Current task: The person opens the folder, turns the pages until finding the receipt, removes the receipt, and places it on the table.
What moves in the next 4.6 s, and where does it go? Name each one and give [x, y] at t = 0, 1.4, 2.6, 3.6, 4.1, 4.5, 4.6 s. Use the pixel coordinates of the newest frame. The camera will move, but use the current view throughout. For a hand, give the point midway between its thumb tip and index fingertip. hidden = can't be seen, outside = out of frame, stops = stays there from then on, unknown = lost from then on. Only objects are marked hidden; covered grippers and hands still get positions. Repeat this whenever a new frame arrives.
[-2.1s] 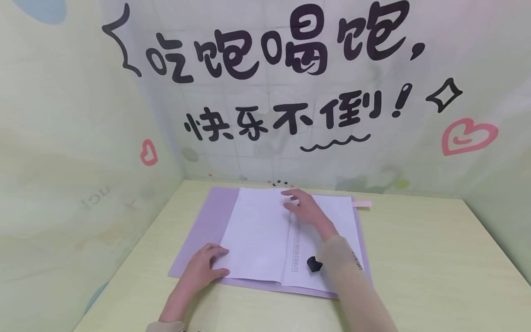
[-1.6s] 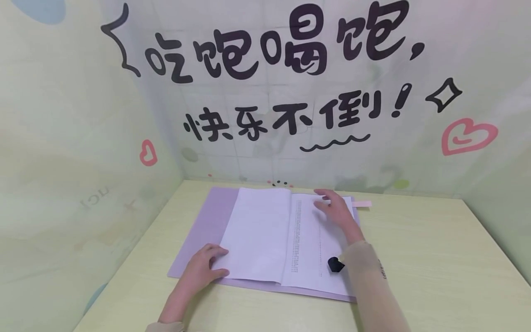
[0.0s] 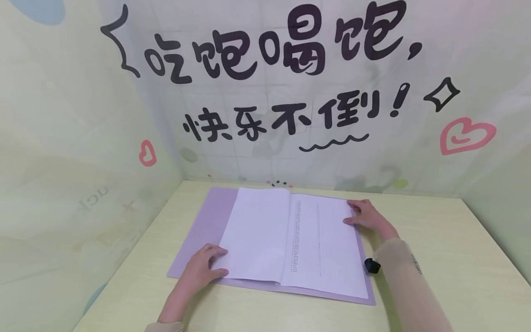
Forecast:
white printed page: [321, 241] [321, 242] [324, 234] [310, 221] [295, 223] [282, 224] [278, 225]
right hand: [338, 211] [338, 209] [338, 193] [313, 167] [292, 163] [274, 163] [268, 164]

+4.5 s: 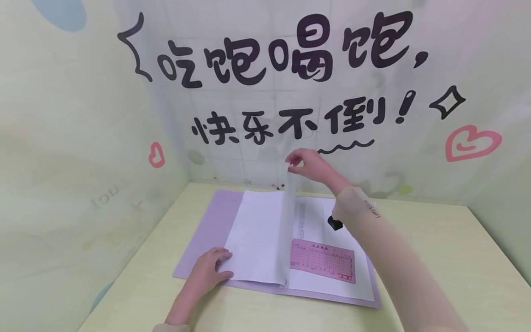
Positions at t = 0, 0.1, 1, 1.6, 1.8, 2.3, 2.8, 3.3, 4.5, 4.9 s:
white printed page: [288, 226] [284, 228] [258, 233] stops
right hand: [280, 166] [274, 167] [244, 185] [241, 202] [242, 205] [241, 208] [240, 218] [240, 219] stops

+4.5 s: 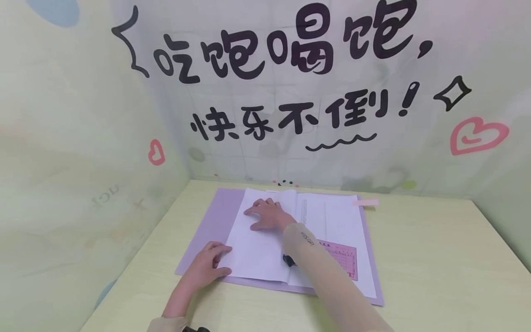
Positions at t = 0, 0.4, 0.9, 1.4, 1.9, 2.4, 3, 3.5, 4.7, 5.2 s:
right hand: [240, 220] [241, 220] [244, 213] [274, 205] [317, 221] [341, 250] [344, 260] [343, 260] [344, 248] [346, 248]

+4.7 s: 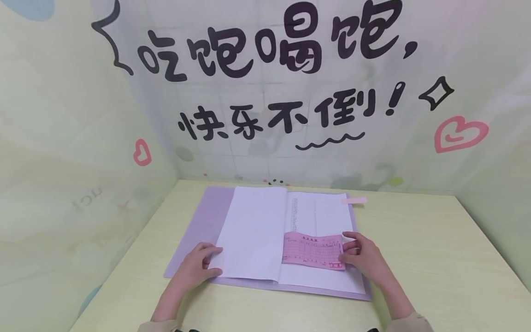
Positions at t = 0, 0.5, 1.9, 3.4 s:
pink receipt: [314, 251] [315, 250] [384, 237] [396, 240]
right hand: [333, 246] [335, 246] [409, 237] [419, 237]

